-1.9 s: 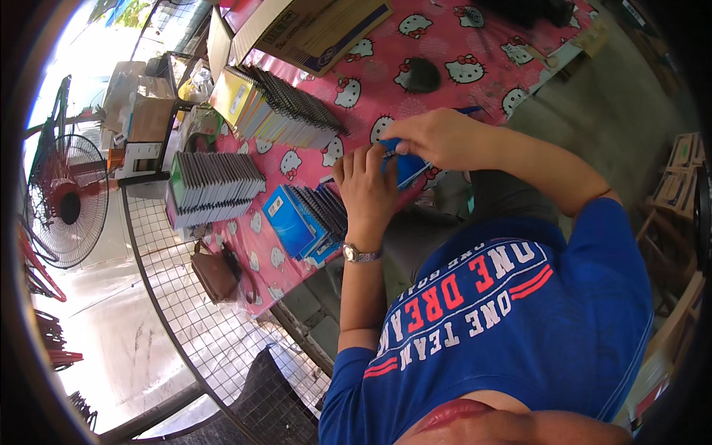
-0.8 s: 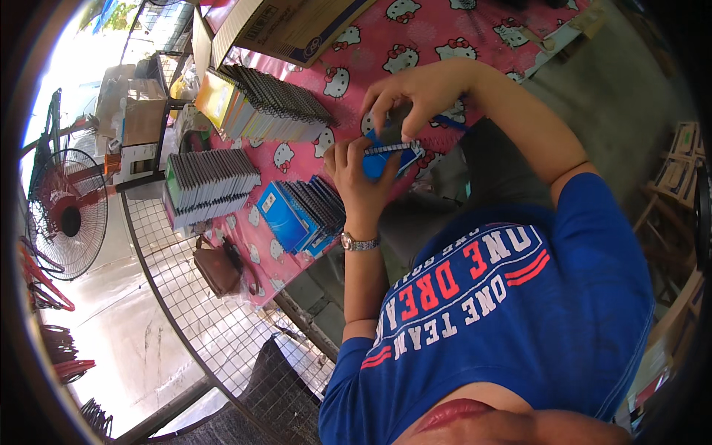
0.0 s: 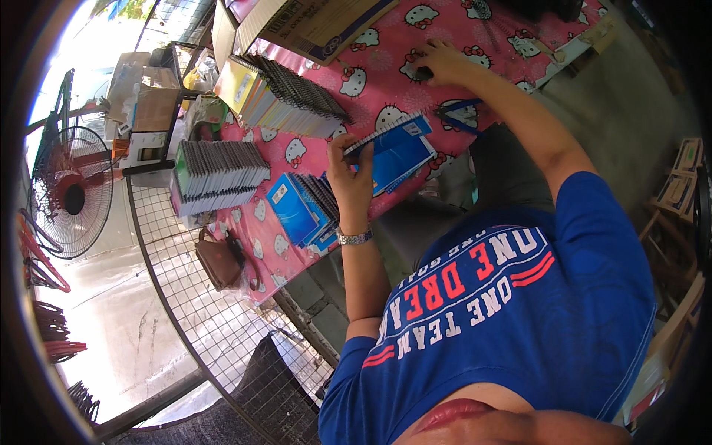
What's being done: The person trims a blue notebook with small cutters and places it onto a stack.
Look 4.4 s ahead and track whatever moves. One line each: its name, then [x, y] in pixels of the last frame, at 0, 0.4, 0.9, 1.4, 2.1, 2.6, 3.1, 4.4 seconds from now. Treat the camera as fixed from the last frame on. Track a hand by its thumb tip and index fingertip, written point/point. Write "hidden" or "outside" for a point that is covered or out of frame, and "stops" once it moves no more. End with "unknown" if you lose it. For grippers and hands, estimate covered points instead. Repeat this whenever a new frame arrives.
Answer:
blue-handled cutters: [457, 116] [450, 124] [379, 176] [398, 188] [351, 196] [372, 208] [457, 106] hidden
blue spiral notebook: [390, 140] [381, 132] [380, 128] [369, 126] [340, 122] [326, 132] [299, 221] [296, 212]
bundle of unbound blue notebooks: [402, 161] [402, 161] [402, 161] [402, 161] [402, 161] [402, 161] [402, 161] [379, 142]
left hand: [370, 145]/[356, 142] [358, 143]/[347, 140] [357, 146]/[349, 141] [353, 159]/[350, 149] [330, 163]/[325, 161] [320, 177]/[310, 171] [273, 185]/[266, 178] [431, 191]/[422, 162]
right hand: [430, 90]/[413, 74] [466, 130]/[460, 97] [410, 184]/[390, 144] [398, 178]/[383, 158] [391, 194]/[358, 157] [391, 204]/[363, 188] [462, 112]/[451, 89] [370, 135]/[370, 136]

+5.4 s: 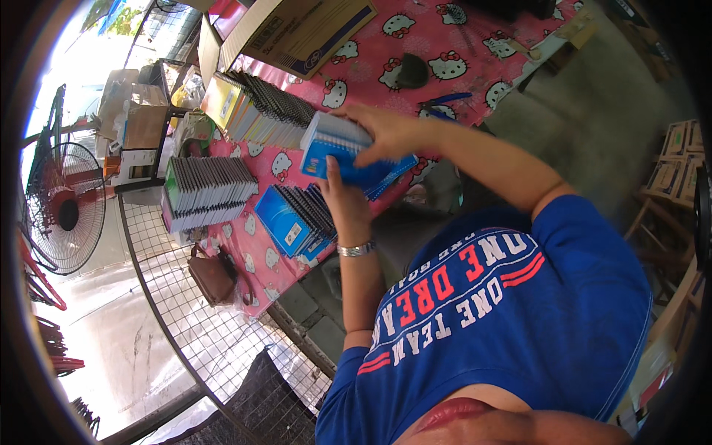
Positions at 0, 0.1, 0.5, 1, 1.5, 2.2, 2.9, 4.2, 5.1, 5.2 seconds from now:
dark green flat pressing tool: [412, 71] [412, 71] [412, 71] [412, 71] [412, 71] [412, 71] [412, 71] [369, 144] [398, 135] [386, 129]
bundle of unbound blue notebooks: [338, 150] [348, 152] [379, 167] [388, 168] stops
left hand: [330, 159]/[327, 148] [329, 148]/[328, 139] [374, 159]/[352, 139] [382, 181]/[378, 164] [360, 165]/[353, 151] [369, 162]/[363, 151] [370, 160]/[363, 150] [372, 171]/[354, 163] [373, 159]/[353, 159] [371, 163]/[355, 156]
right hand: [355, 162]/[336, 120] [356, 169]/[356, 115] [405, 126]/[423, 130] [457, 31]/[459, 28] [390, 113]/[377, 101] [386, 141]/[367, 144] [391, 149]/[374, 146] [375, 152]/[348, 155] [409, 140]/[378, 137] [405, 134]/[378, 128]

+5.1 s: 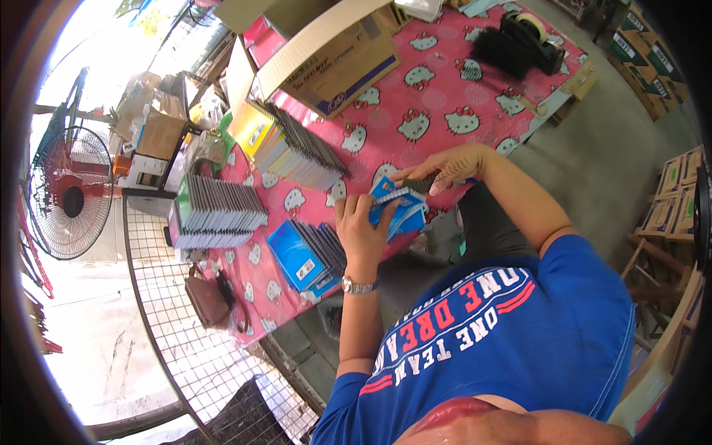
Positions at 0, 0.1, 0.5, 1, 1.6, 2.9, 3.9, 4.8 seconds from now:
dark green flat pressing tool: [418, 184] [406, 177] [390, 188] [404, 139] [407, 139] [388, 190] [426, 126] [426, 126]
blue-handled cutters: [452, 167] [452, 167] [452, 167] [452, 167] [452, 167] [452, 167] [448, 169] [380, 230]
blue spiral notebook: [385, 207] [385, 208] [380, 215] [379, 214] [373, 220] [389, 215] [379, 190] [378, 188]
left hand: [392, 204]/[374, 202] [390, 207]/[375, 200] [373, 216]/[361, 208] [374, 212]/[360, 209] [373, 215]/[359, 212] [384, 214]/[369, 203] [357, 206]/[347, 203] [356, 219]/[351, 208]
right hand: [427, 189]/[398, 183] [423, 183]/[398, 175] [411, 186]/[394, 186] [401, 156]/[400, 137] [385, 215]/[379, 197] [400, 200]/[376, 197] [445, 185]/[448, 152] [397, 243]/[379, 215]

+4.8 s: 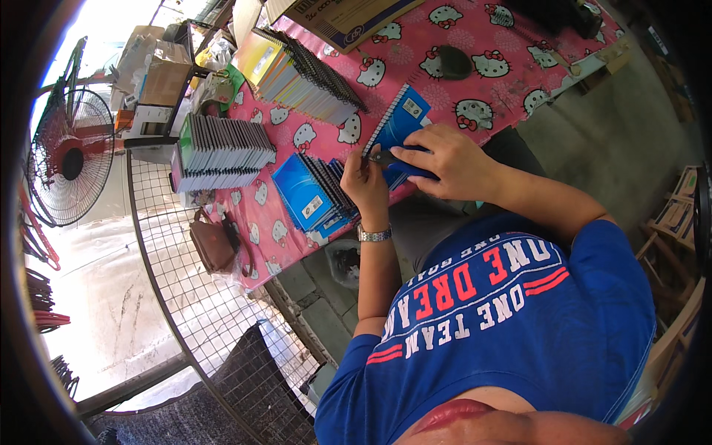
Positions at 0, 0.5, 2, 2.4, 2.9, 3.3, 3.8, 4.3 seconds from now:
dark green flat pressing tool: [453, 62] [453, 62] [453, 62] [453, 62] [453, 62] [438, 75] [428, 106] [405, 110]
blue-handled cutters: [400, 162] [471, 112] [494, 99] stops
blue spiral notebook: [397, 122] [296, 188] [304, 185] stops
left hand: [371, 155]/[366, 143] [286, 215]/[282, 217] [389, 148]/[386, 135] [402, 145]/[395, 136] [415, 152]/[408, 141] [405, 152]/[393, 139] [396, 151]/[383, 138] [388, 150]/[374, 138]
right hand: [416, 183]/[398, 151] [470, 120]/[464, 96] [430, 128]/[414, 119] [430, 135]/[414, 131] [427, 127]/[411, 108] [444, 93]/[426, 76] [441, 116]/[405, 108] [422, 129]/[396, 123]

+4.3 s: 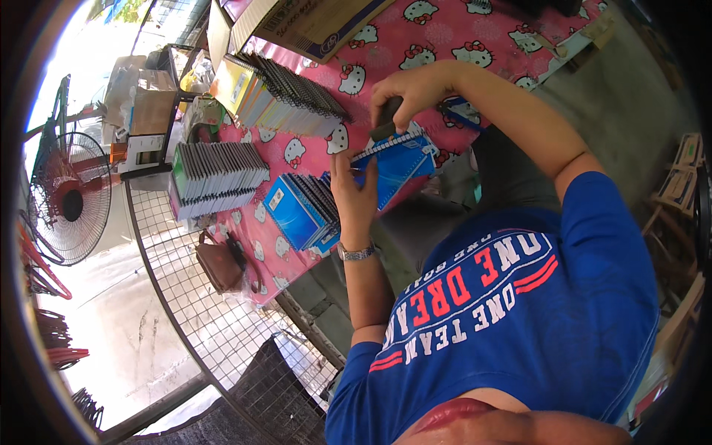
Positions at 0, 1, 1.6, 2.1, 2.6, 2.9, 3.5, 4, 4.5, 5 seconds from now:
dark green flat pressing tool: [386, 118] [422, 63] stops
blue-handled cutters: [457, 113] [434, 136] [382, 187] [398, 176] [467, 109] stops
blue spiral notebook: [390, 160] [377, 142] [358, 141] [314, 165] [291, 204] [289, 212] stops
left hand: [374, 160]/[359, 150] [354, 164]/[351, 159] [350, 177]/[345, 169] [298, 198]/[289, 187] [273, 192]/[256, 176] [411, 178]/[402, 161] [397, 175]/[397, 157] [384, 157]/[377, 145] [390, 162]/[386, 149] [399, 164]/[392, 148]
right hand: [405, 136]/[378, 131] [442, 153]/[430, 116] [401, 200]/[372, 170] [413, 186]/[381, 160] [484, 45]/[480, 29] [490, 20]/[491, 10] [463, 26]/[461, 20] [406, 159]/[392, 137] [420, 147]/[399, 144] [412, 156]/[394, 140]

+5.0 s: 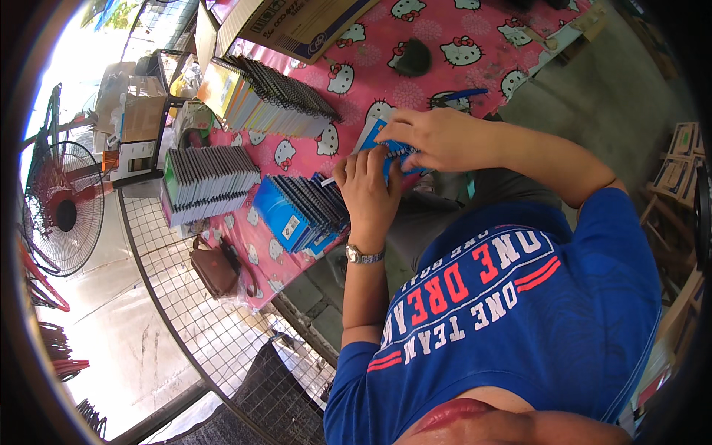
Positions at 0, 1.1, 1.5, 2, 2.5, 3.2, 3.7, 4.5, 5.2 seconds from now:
dark green flat pressing tool: [412, 58] [397, 129] [398, 123] [383, 125] [359, 135] [413, 54] stops
blue-handled cutters: [458, 97] [458, 97] [458, 97] [458, 97] [458, 97] [457, 109] [374, 188] [448, 102] [448, 102]
blue spiral notebook: [383, 161] [388, 163] [384, 163] [380, 160] [379, 155] [378, 147] [375, 141] [277, 212] [277, 215]
left hand: [390, 161]/[382, 146] [394, 161]/[380, 150] [386, 162]/[370, 151] [361, 166]/[346, 154] [360, 164]/[346, 156] [353, 163]/[343, 157] [350, 170]/[343, 162] [277, 239]/[269, 240] [389, 173]/[387, 158]
right hand: [403, 153]/[384, 137] [410, 140]/[388, 141] [425, 126]/[406, 119] [402, 127]/[390, 122] [384, 133]/[373, 130] [460, 130]/[455, 95] [397, 196]/[372, 168] [471, 40]/[472, 32] [472, 13]/[471, 2]

